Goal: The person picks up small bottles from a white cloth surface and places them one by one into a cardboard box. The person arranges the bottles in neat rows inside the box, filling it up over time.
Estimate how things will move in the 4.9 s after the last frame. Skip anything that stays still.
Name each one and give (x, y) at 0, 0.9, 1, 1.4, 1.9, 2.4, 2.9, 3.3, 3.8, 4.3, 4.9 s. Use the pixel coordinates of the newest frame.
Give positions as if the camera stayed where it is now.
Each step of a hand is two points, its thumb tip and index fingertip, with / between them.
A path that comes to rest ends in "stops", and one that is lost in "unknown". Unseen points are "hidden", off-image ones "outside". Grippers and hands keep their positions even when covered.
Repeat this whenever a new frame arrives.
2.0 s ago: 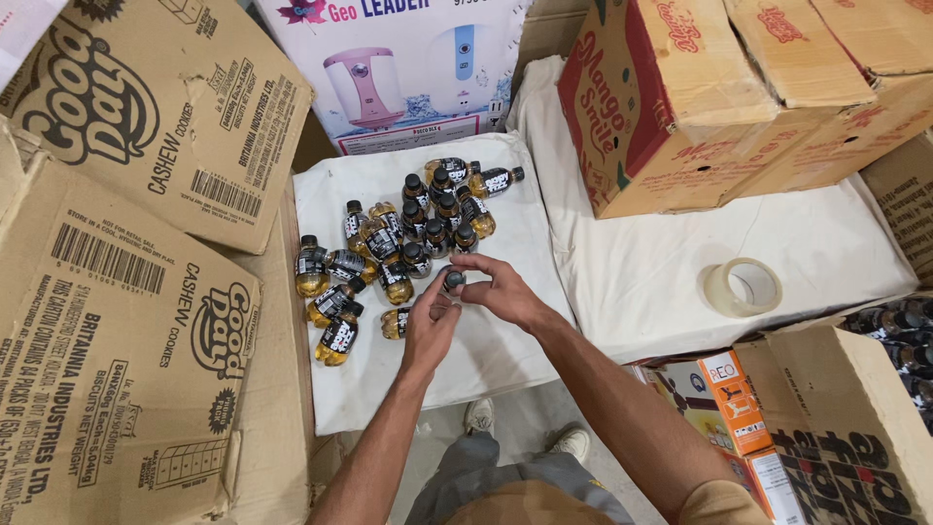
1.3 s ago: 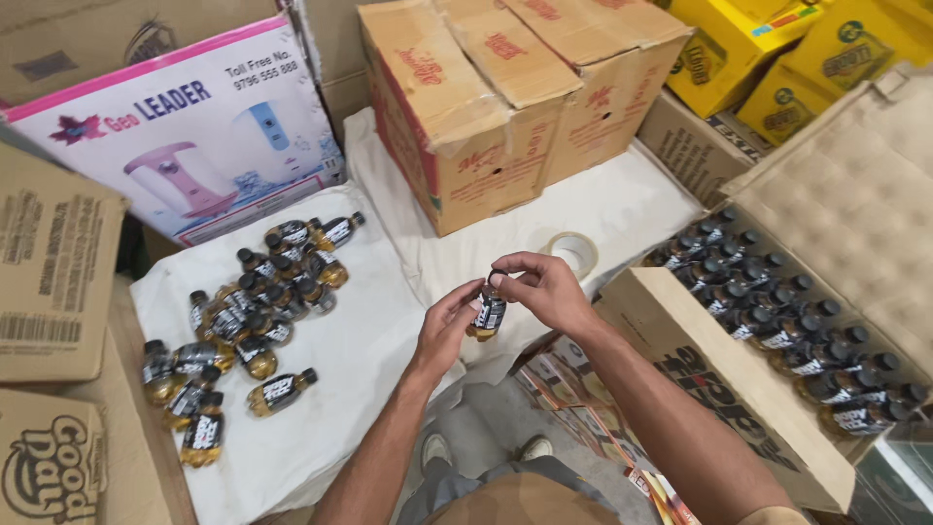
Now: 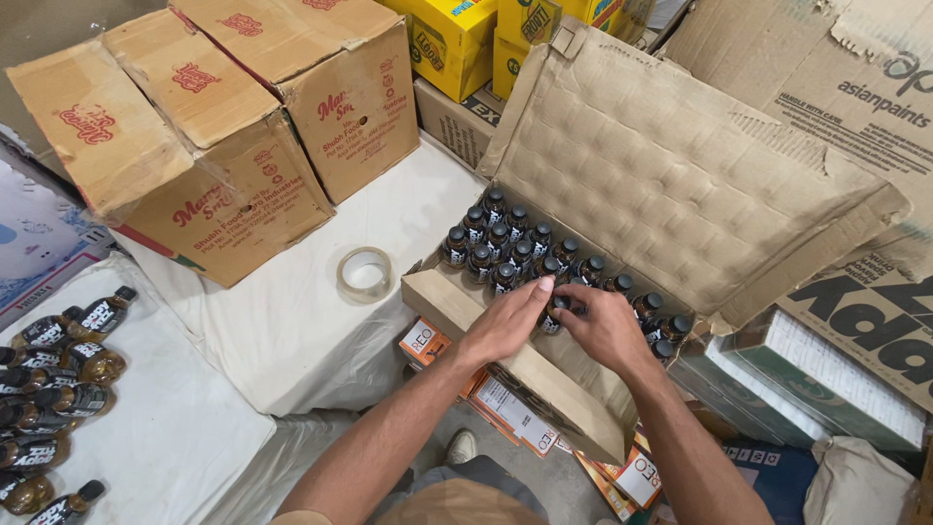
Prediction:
small black-capped Appy Fizz bottle: (553, 314) (546, 311) (527, 313) stops
small black-capped Appy Fizz bottle: (64, 509) (64, 509) (64, 509) (64, 509) (64, 509) (64, 509) (84, 490) (82, 488) (151, 410) (313, 333) (545, 313)
left hand: (543, 276)/(555, 278) (542, 273)/(559, 270) (539, 295)/(558, 270) (456, 312)/(478, 266) (249, 377)/(257, 328) (60, 483)/(67, 459) outside/(30, 496) (50, 510)/(37, 483) (134, 436)/(126, 398) (305, 355)/(300, 302) (532, 333)/(545, 282)
right hand: (557, 311)/(552, 288) (559, 312)/(559, 286) (559, 303)/(560, 277) (497, 311)/(490, 276) (293, 375)/(293, 329) (116, 448)/(116, 427) (66, 498)/(57, 479) (73, 487)/(60, 466) (119, 418)/(106, 394) (300, 330)/(295, 296) (548, 313)/(550, 277)

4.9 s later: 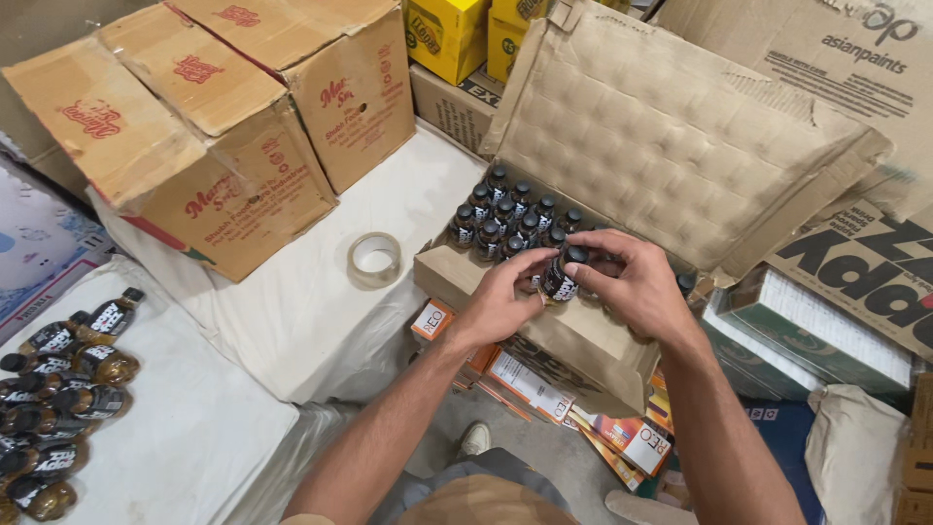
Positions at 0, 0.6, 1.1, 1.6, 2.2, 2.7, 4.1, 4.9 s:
small black-capped Appy Fizz bottle: (563, 277) (603, 292) (601, 286) (611, 287) (604, 295) stops
small black-capped Appy Fizz bottle: (93, 401) (93, 401) (93, 401) (93, 401) (93, 401) (93, 401) (86, 406) (176, 382)
left hand: (551, 297)/(561, 248) (590, 272)/(597, 263) (603, 260)/(599, 266) (604, 268)/(601, 270) (580, 278)/(590, 259) (446, 307)/(454, 263) (58, 440)/(46, 417) (141, 394)/(152, 365)
right hand: (568, 274)/(567, 240) (605, 297)/(594, 275) (593, 300)/(593, 279) (597, 303)/(602, 278) (604, 285)/(601, 260) (477, 294)/(474, 255) (73, 414)/(71, 380) (152, 383)/(166, 364)

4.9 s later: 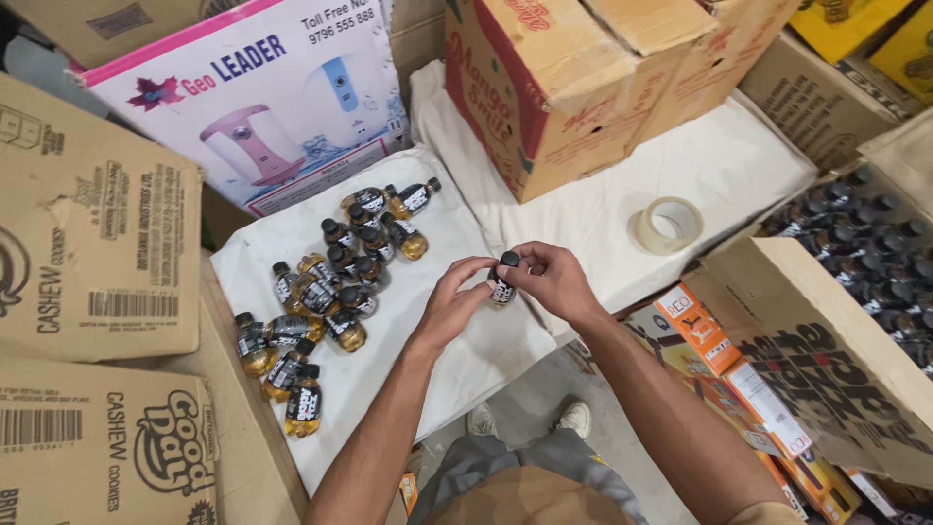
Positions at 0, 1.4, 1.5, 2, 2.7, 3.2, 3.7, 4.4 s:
small black-capped Appy Fizz bottle: (503, 281) outside outside outside outside outside hidden hidden
left hand: (494, 282)/(497, 260) outside outside outside outside outside (702, 321)/(723, 270) (434, 317)/(437, 290)
right hand: (502, 276)/(506, 263) outside outside outside outside outside (788, 304)/(799, 257) (484, 301)/(479, 265)

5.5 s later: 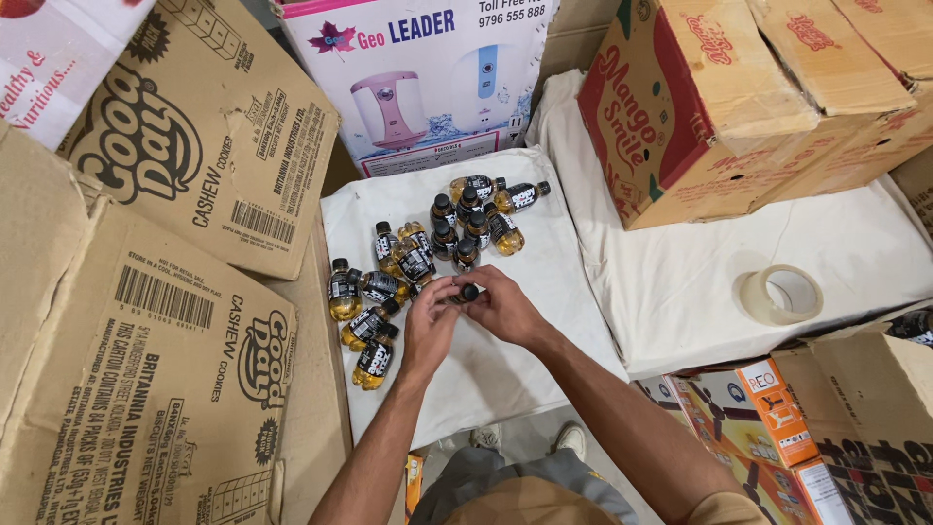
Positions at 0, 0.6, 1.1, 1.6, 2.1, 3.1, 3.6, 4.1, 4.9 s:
small black-capped Appy Fizz bottle: (462, 295) (576, 304) (781, 366) outside outside outside outside outside outside
left hand: (454, 308)/(451, 276) (570, 310)/(578, 278) (796, 372)/(806, 339) outside outside outside outside outside (578, 335)/(574, 300)
right hand: (466, 307)/(454, 281) (590, 294)/(593, 270) (834, 363)/(847, 338) outside outside outside outside outside (581, 320)/(577, 285)

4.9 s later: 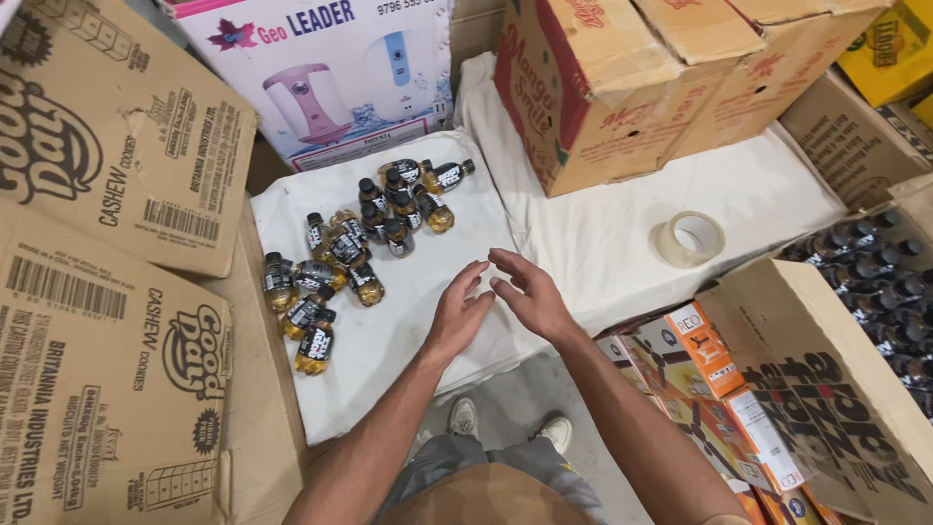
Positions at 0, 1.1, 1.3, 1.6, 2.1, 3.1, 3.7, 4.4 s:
small black-capped Appy Fizz bottle: (398, 238) (466, 266) (511, 266) (627, 246) (830, 258) (795, 259) (798, 259) (790, 265)
open Appy Fizz cardboard box: (853, 335) (853, 335) (853, 335) (853, 335) (853, 335) (853, 335) (853, 335) (915, 348)
left hand: (491, 296)/(489, 264) (406, 231)/(440, 230) (462, 217)/(496, 219) (600, 197)/(628, 207) (870, 208)/(877, 216) (896, 224)/(850, 236) (858, 238)/(830, 235) (811, 300)/(790, 285)
right hand: (493, 281)/(489, 249) (454, 273)/(460, 248) (509, 259)/(518, 235) (638, 240)/(648, 216) (864, 258)/(880, 225) (820, 269)/(818, 244) (865, 272)/(858, 251) (844, 335)/(843, 308)

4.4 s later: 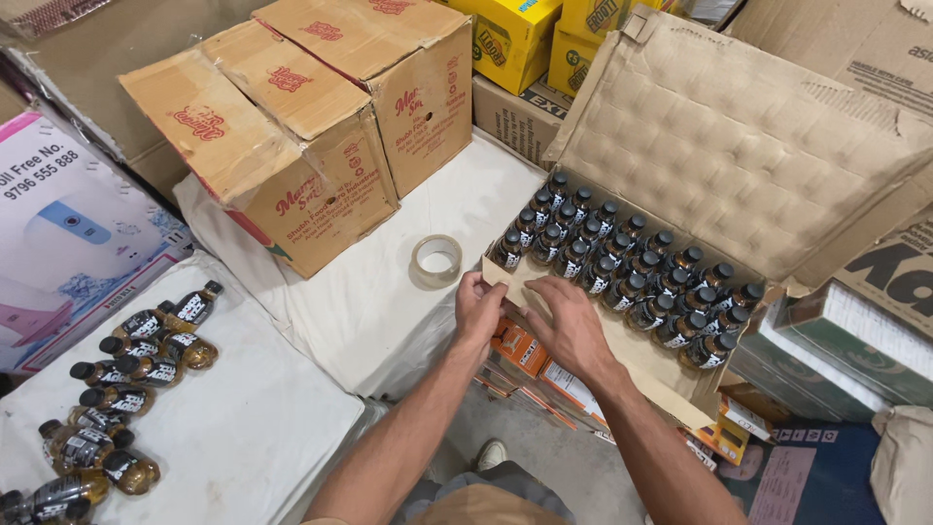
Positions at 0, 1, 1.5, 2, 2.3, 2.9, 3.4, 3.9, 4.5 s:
left hand: (506, 285)/(493, 278) (532, 300)/(538, 298) (532, 301)/(537, 298) (532, 303)/(538, 300) (532, 302)/(538, 297) (496, 283)/(507, 271) (326, 334)/(331, 316) (226, 411)/(219, 393) (82, 387)/(64, 378)
right hand: (526, 309)/(524, 284) (579, 337)/(581, 341) (620, 368)/(621, 374) (664, 402)/(662, 401) (658, 398)/(661, 391) (591, 325)/(592, 310) (410, 307)/(404, 290) (249, 390)/(241, 374) (127, 367)/(121, 343)

